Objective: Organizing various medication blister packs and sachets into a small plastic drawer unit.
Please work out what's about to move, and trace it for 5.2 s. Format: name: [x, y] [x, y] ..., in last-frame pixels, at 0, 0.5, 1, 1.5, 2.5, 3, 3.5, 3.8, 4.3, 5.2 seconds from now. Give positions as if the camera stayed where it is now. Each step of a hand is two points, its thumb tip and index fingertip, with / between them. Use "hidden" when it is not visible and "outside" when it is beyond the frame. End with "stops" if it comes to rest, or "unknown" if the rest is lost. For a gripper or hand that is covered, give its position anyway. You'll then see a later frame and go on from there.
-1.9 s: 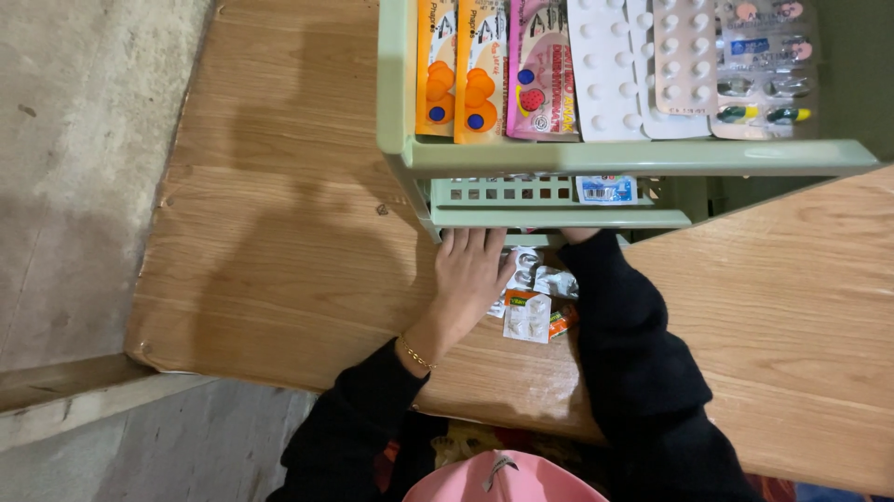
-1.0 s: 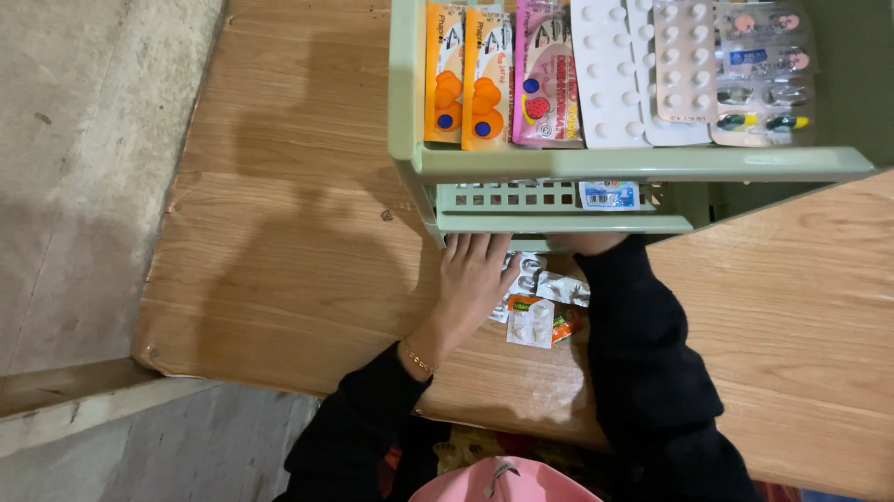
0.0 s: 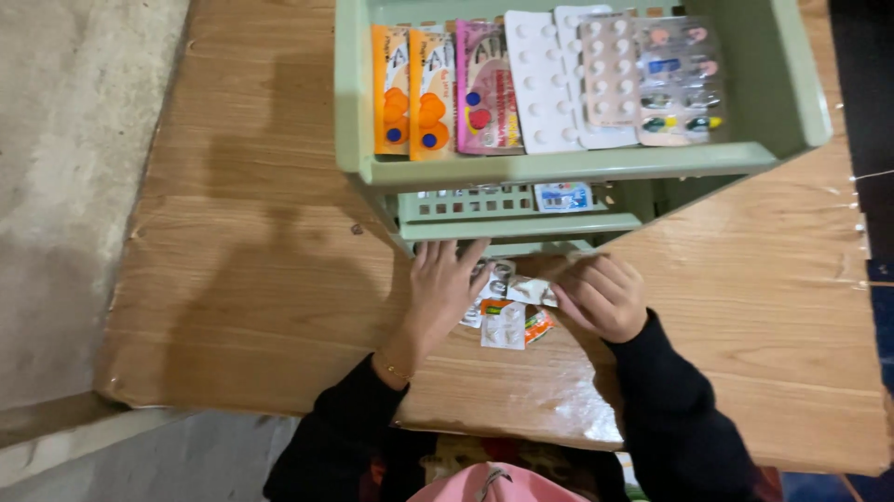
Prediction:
pink and white medicine strip: hidden hidden hidden hidden [526, 245] [517, 246] [544, 256] [561, 263] [574, 264] [569, 257]
left hand: [493, 267]/[488, 231] [503, 264]/[490, 233] [552, 233]/[557, 203] [549, 222]/[547, 189] [516, 228]/[511, 199] [495, 220]/[485, 188] [460, 212]/[460, 196] [457, 225]/[460, 212] [455, 227]/[454, 222] [453, 204]/[458, 187]
right hand: [556, 284]/[562, 278] [686, 232]/[677, 250] [619, 235]/[606, 233] [617, 254]/[626, 211] [613, 252]/[623, 214] [614, 253]/[622, 215] [618, 251]/[653, 218] [583, 288]/[595, 282] [594, 276]/[622, 277] [587, 276]/[590, 262]

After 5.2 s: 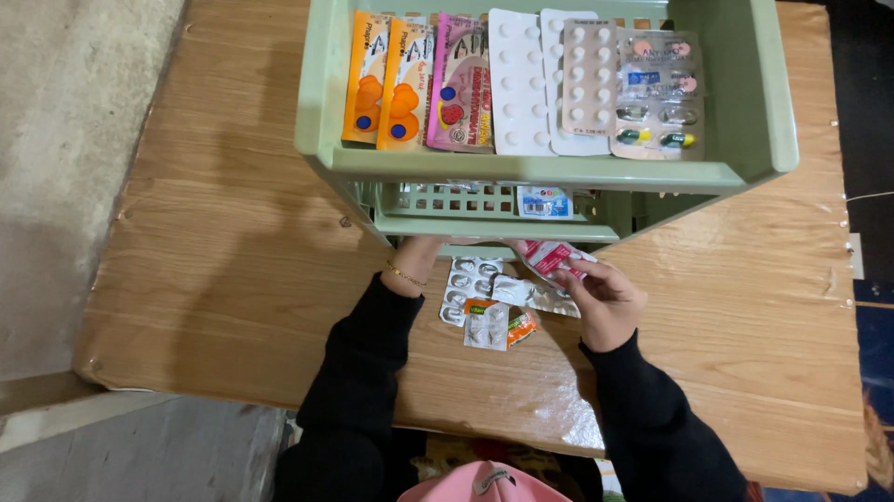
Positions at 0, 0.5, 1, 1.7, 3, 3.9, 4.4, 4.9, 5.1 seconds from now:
left hand: [440, 200]/[446, 183] [411, 223]/[413, 201] [383, 238]/[381, 211] [464, 188]/[452, 160] [487, 216]/[481, 188] [493, 215]/[495, 191] [493, 216]/[494, 195] [502, 219]/[504, 203] [506, 234]/[506, 218]
right hand: [567, 279]/[571, 265] [563, 276]/[567, 259] [555, 281]/[563, 256] [531, 299]/[557, 246] [522, 308]/[517, 296] [517, 311]/[510, 298] [522, 308]/[517, 297] [537, 300]/[544, 285] [541, 303]/[554, 290]

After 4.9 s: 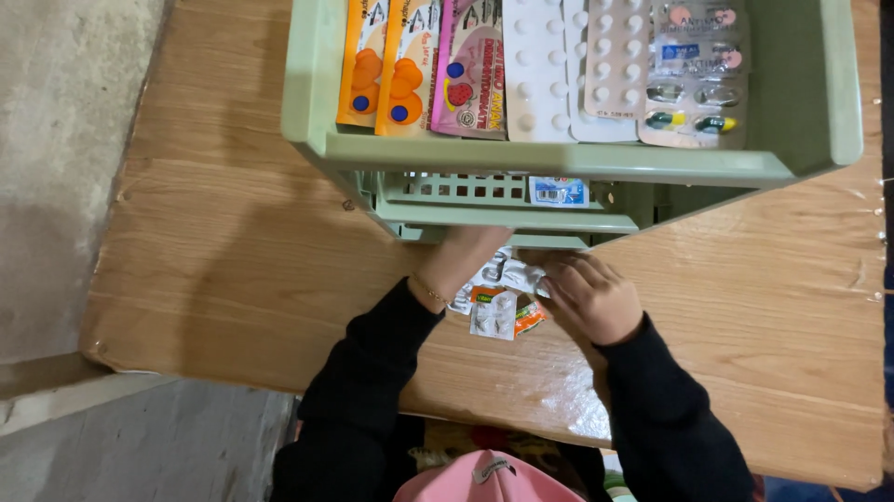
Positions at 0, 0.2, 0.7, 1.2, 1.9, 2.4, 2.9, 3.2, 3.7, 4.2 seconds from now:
left hand: [511, 198]/[514, 181] [515, 214]/[516, 197] [516, 292]/[521, 286] [531, 308]/[538, 279] [525, 302]/[536, 285] [520, 295]/[533, 277] [516, 294]/[533, 278] [522, 301]/[530, 275] [519, 300]/[526, 278] [515, 295]/[522, 279]
right hand: [546, 283]/[554, 267] [550, 286]/[564, 273] [550, 286]/[545, 251] [552, 293]/[559, 286] [549, 297]/[555, 291] [545, 299]/[544, 285] [534, 297]/[541, 284] stops

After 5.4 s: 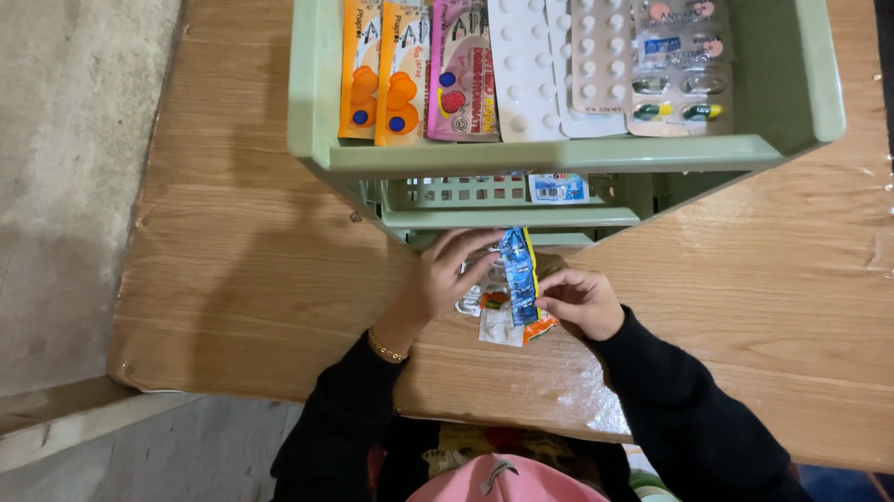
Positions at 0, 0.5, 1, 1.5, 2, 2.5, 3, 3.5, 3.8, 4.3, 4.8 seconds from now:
blue and silver foil pill strip: [520, 276] [521, 268] [518, 259] [529, 259] [520, 239] hidden hidden hidden hidden hidden hidden
left hand: [493, 262]/[500, 238] [512, 279]/[513, 267] [503, 272]/[505, 262] [499, 268]/[509, 249] [447, 237]/[463, 220] [451, 232]/[455, 224] [501, 256]/[495, 224] [499, 261]/[496, 225] [492, 258]/[485, 230] [520, 292]/[520, 249] [513, 286]/[519, 246]
right hand: [544, 305]/[537, 291] [546, 293]/[541, 280] [555, 282]/[556, 274] [575, 278]/[579, 269] [536, 299]/[549, 260] [541, 285]/[543, 253] [536, 288]/[535, 257] [536, 289]/[533, 259] [537, 288]/[538, 257] [528, 244]/[548, 220] [519, 246]/[534, 225]

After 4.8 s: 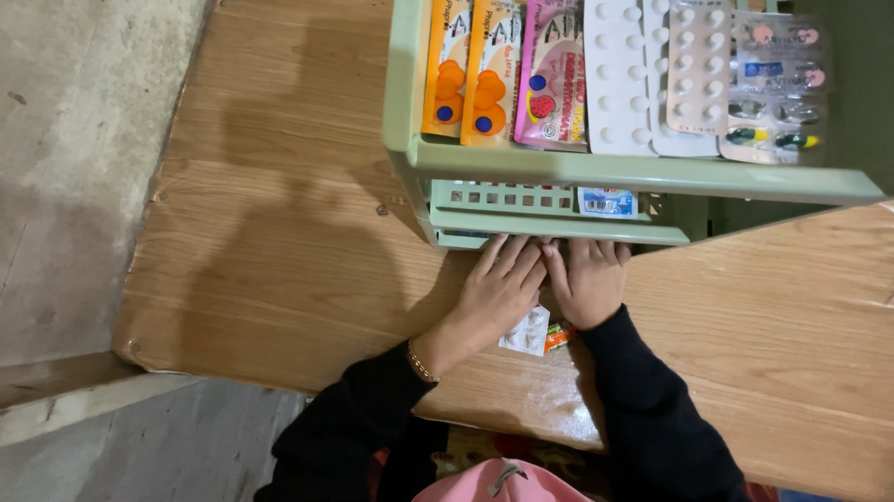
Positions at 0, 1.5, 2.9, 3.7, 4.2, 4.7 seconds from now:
small orange medicine packet: [557, 336] hidden [574, 294] [562, 287] stops
left hand: [536, 286]/[548, 247] [555, 334]/[574, 323] [565, 315]/[560, 275] [550, 290]/[547, 279] [550, 287]/[544, 275] [542, 282]/[542, 272]
right hand: [547, 247]/[564, 227] [572, 337]/[571, 319] [573, 303]/[569, 288] [574, 293]/[565, 296] [571, 289]/[561, 292] [567, 286]/[550, 289]

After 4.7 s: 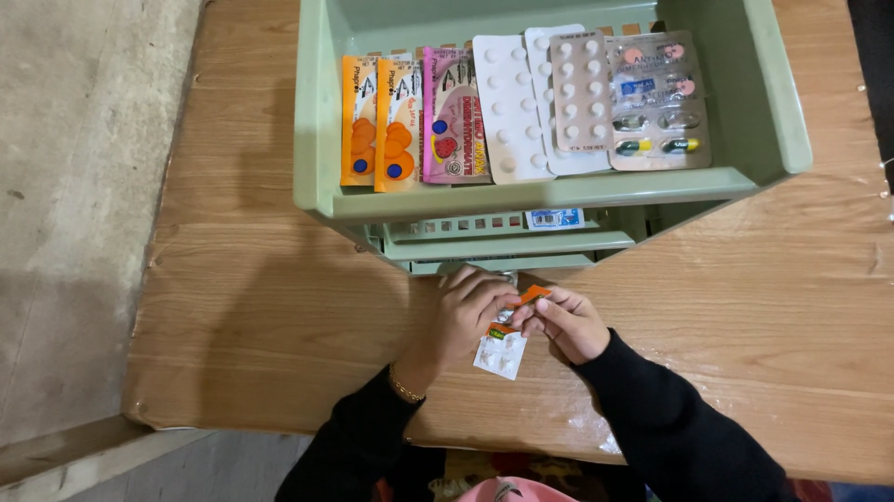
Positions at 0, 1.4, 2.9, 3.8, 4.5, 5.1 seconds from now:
small orange medicine packet: [532, 297] [537, 293] [510, 280] [501, 286] [508, 284] [513, 291]
small white blister pack: [500, 354] [500, 354] [499, 357] [516, 359] [529, 355] [534, 372]
small orange packet with green label: [500, 332] [500, 332] [493, 333] [509, 337] [514, 340] [518, 354]
left hand: [514, 300]/[511, 291] [518, 308]/[513, 293] [497, 289]/[495, 272] [493, 293]/[492, 283] [498, 292]/[494, 280] [503, 296]/[501, 284]
right hand: [544, 301]/[528, 306] [548, 296]/[541, 301] [505, 342]/[508, 325] [527, 341]/[510, 326] [524, 338]/[515, 327] [527, 348]/[522, 345]

